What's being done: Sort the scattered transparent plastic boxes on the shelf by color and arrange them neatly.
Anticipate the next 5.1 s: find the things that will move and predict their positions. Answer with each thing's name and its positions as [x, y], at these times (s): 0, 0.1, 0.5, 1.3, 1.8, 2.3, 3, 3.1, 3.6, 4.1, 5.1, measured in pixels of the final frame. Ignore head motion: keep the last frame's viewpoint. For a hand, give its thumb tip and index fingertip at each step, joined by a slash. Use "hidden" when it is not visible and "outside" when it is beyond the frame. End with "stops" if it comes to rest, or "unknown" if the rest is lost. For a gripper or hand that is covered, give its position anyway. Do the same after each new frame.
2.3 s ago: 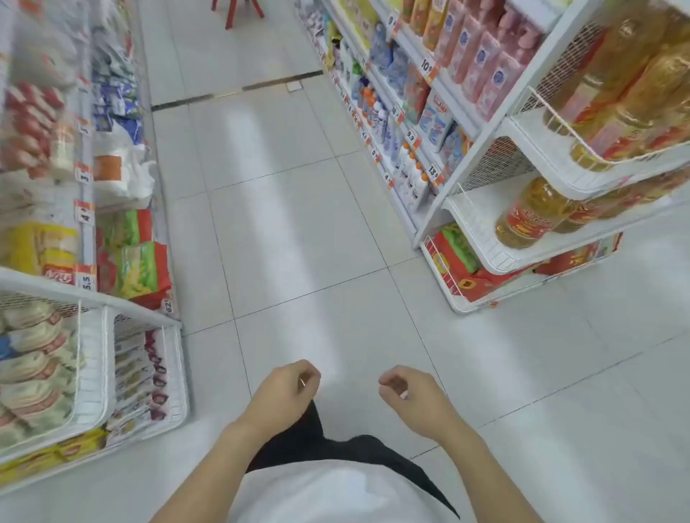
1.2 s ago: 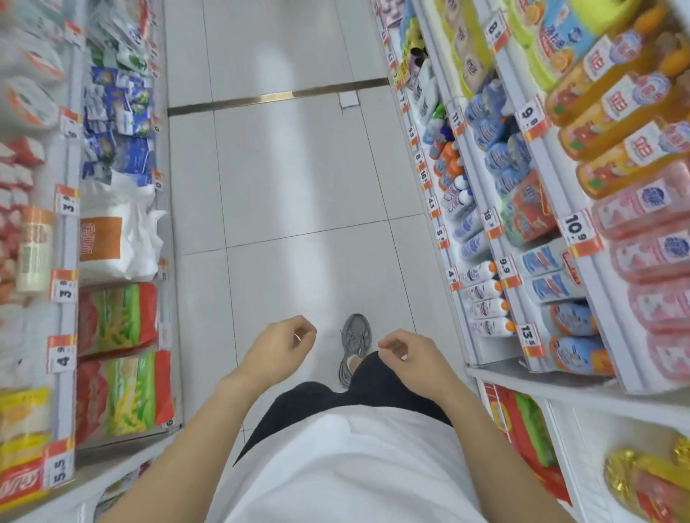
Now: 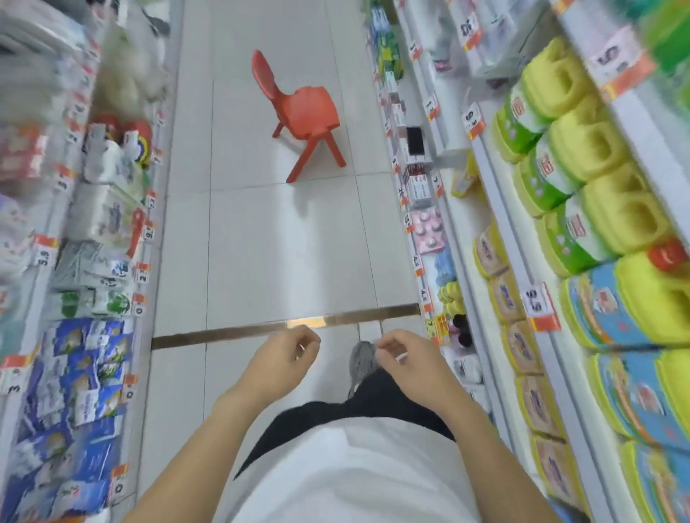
pink and yellow floss box: hidden hidden hidden hidden hidden hidden [436, 26] [436, 26] [445, 26] [453, 26] [449, 37]
left hand: [315, 344]/[319, 349] [315, 282]/[321, 287] [304, 108]/[307, 114] outside outside outside [412, 44]/[421, 44] [416, 38]/[423, 38] [434, 34]/[451, 16] [433, 17]/[444, 2] [432, 17]/[439, 10]
right hand: [379, 352]/[374, 349] [374, 277]/[370, 275] [352, 89]/[349, 90] outside outside [403, 3]/[403, 2] [412, 54]/[417, 50] [417, 48]/[422, 46] [425, 38]/[447, 21] [447, 27]/[459, 22] [437, 38]/[452, 32]

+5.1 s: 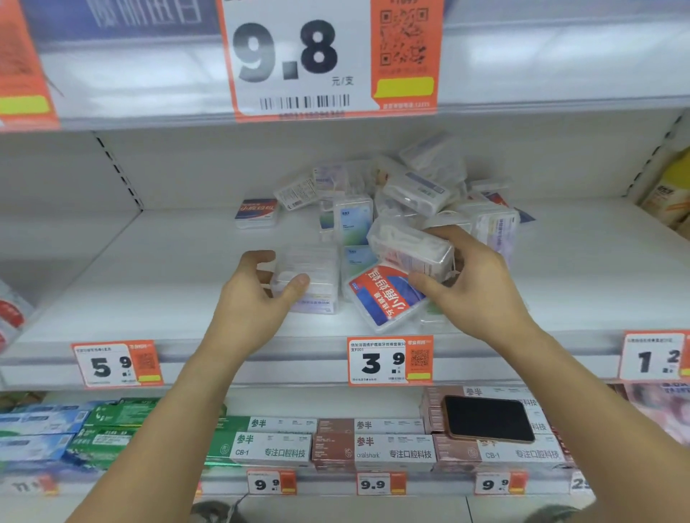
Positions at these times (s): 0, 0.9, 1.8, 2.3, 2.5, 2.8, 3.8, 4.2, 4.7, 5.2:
purple-label floss box pack: [306, 278] [296, 271] [521, 264] [396, 262] [244, 270] [157, 300] [135, 306] stops
purple-label floss box: [343, 178] [343, 178] [343, 178] [343, 178] [343, 178] [343, 178] [316, 184] [266, 221] [266, 228] [258, 221]
purple-label floss box pack: [434, 160] [434, 160] [434, 160] [434, 160] [434, 160] [434, 160] [434, 160] [434, 160] [416, 153] [371, 199]
red and blue floss box: [385, 294] [418, 263] [668, 298] stops
pink and yellow floss box: [410, 248] hidden hidden hidden [449, 247] stops
blue and green floss box: hidden [374, 265] [383, 293] stops
left hand: [304, 273]/[275, 252] [318, 281]/[293, 237] [573, 298]/[543, 229] [438, 286]/[418, 219] [250, 282]/[235, 235] [149, 307]/[117, 278] [288, 219]/[268, 201] [276, 204]/[252, 189] [275, 212]/[256, 199] [267, 203]/[248, 182]
right hand: [410, 274]/[424, 231] [407, 284]/[429, 220] outside [437, 268]/[448, 213] [311, 290]/[337, 218] [291, 295]/[285, 258] [324, 180]/[323, 162] [328, 190]/[320, 157] [397, 165]/[417, 148] [382, 168]/[365, 150]

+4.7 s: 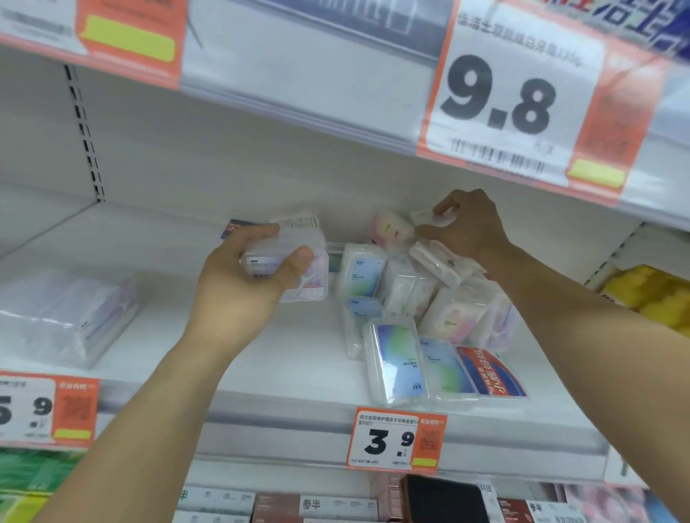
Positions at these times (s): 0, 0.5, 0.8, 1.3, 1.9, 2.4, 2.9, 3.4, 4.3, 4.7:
purple-label floss box: [286, 262] [288, 254] [129, 213] outside outside outside stops
purple-label floss box pack: [431, 219] [407, 257] [294, 284] [116, 311] stops
purple-label floss box pack: [494, 318] [494, 318] [494, 318] [494, 318] [494, 318] [494, 318] [494, 318] [494, 318] [522, 333] [522, 336]
red and blue floss box: [235, 230] [235, 230] [235, 230] [235, 230] [236, 238] [286, 269] [515, 332] [628, 376] [646, 377] [646, 377]
red and blue floss box: [492, 373] [492, 373] [492, 373] [492, 373] [492, 373] [492, 373] [492, 373] [492, 373] [646, 374] [632, 363]
left hand: [306, 248]/[280, 228] [310, 238]/[284, 208] [159, 206]/[124, 154] [11, 208]/outside outside/[0, 161] [297, 257]/[260, 231] [510, 328]/[481, 277] [471, 361]/[437, 333] [524, 359]/[529, 307] [530, 365]/[529, 317]
right hand: [417, 227]/[436, 216] [436, 231]/[422, 209] [273, 266]/[293, 235] [87, 363]/[121, 261] [247, 250]/[238, 238] [336, 286]/[314, 267] [522, 338]/[526, 319] [637, 370]/[628, 357] [659, 355]/[655, 349] [608, 381]/[644, 353]

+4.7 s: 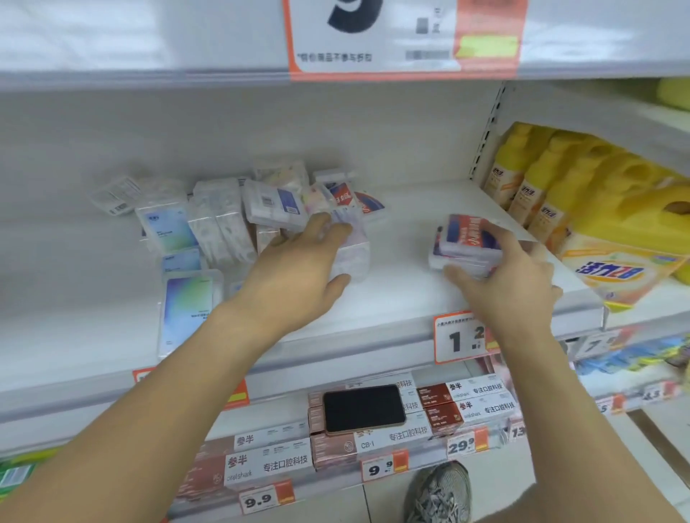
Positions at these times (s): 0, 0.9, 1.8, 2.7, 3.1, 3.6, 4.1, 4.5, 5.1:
purple-label floss box pack: [347, 246] [365, 250] [9, 283] outside outside stops
red and blue floss box: [472, 239] [499, 235] stops
pink and yellow floss box: hidden [253, 255] [164, 279] [164, 279] [199, 268] [248, 263] [239, 310] stops
blue and green floss box: [188, 313] [188, 313] [188, 313] [188, 313] [188, 313] [190, 310] [154, 322] stops
blue and green floss box: [167, 226] [167, 226] [167, 226] [167, 226] [167, 226] [167, 226] [167, 226] [104, 229] [90, 252]
left hand: [347, 274]/[345, 224] [251, 264]/[252, 231] outside outside [205, 306]/[200, 259] [218, 292]/[214, 264] [217, 245]/[215, 199] [183, 231]/[170, 224] [198, 213]/[192, 177]
right hand: [449, 265]/[488, 225] [368, 229]/[364, 214] outside [2, 293]/outside [226, 287]/[227, 250] [299, 227]/[297, 244] [238, 231]/[236, 182] [273, 197]/[283, 172] [290, 201]/[272, 183]

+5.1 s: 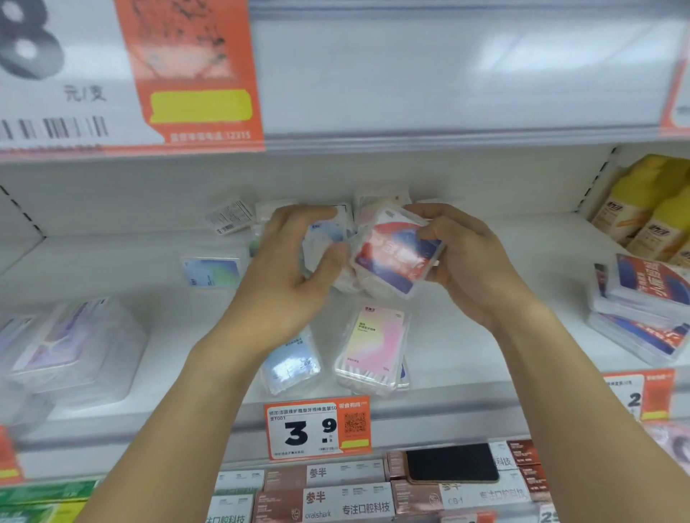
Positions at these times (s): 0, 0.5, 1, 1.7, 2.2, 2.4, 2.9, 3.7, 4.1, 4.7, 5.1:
red and blue floss box: [396, 250] [307, 260] [332, 257] [359, 252] [615, 277] [601, 312] [623, 327] [582, 332] stops
red and blue floss box: hidden hidden [463, 240] [480, 218] outside outside [591, 247] hidden hidden hidden hidden
red and blue floss box: [473, 248] [473, 248] [473, 248] [473, 248] [473, 248] [473, 248] [473, 248] [489, 265] [520, 276] stops
red and blue floss box: hidden hidden hidden hidden [435, 224] [435, 224] [435, 224] [435, 224] [435, 224] [486, 227] [507, 232]
left hand: [340, 246]/[335, 208] [305, 268]/[285, 233] [327, 267]/[307, 228] [352, 261]/[340, 218] [615, 273]/[593, 262] [605, 323]/[562, 307] [636, 331]/[590, 303] [423, 304]/[420, 268] [415, 299]/[418, 267] [409, 298]/[420, 265] [412, 294]/[417, 264]
right hand: [420, 235]/[404, 216] [415, 247]/[434, 207] [426, 263]/[429, 218] [479, 248]/[508, 175] outside [663, 274]/[686, 248] [672, 259]/[668, 241] [459, 260]/[466, 259] [489, 256]/[485, 231] [488, 257]/[478, 237] [533, 250]/[556, 219]

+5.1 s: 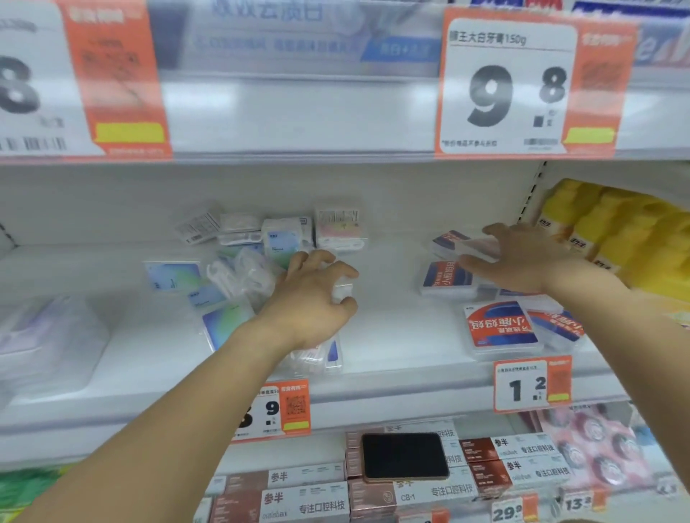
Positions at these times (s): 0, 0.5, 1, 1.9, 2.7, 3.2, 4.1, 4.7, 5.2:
red and blue floss box: hidden hidden hidden hidden hidden hidden [198, 244] [202, 260] [202, 266]
pink and yellow floss box: [307, 358] [292, 327] [344, 279] [277, 326] stops
blue and green floss box: [226, 322] [226, 336] [188, 335] [167, 339] stops
left hand: [352, 292]/[359, 267] [253, 330]/[251, 273] [211, 324]/[210, 283] [197, 261]/[193, 244] [221, 273]/[215, 260] [217, 266]/[195, 217] [189, 247]/[160, 224] [194, 275]/[173, 242] [192, 277]/[179, 249]
right hand: [458, 256]/[482, 231] [261, 360]/[270, 276] [334, 253]/[338, 264] [221, 295]/[196, 249] [219, 236]/[218, 209] [243, 284]/[220, 259] [228, 244]/[227, 240] [261, 243]/[273, 233] [258, 260]/[266, 249]

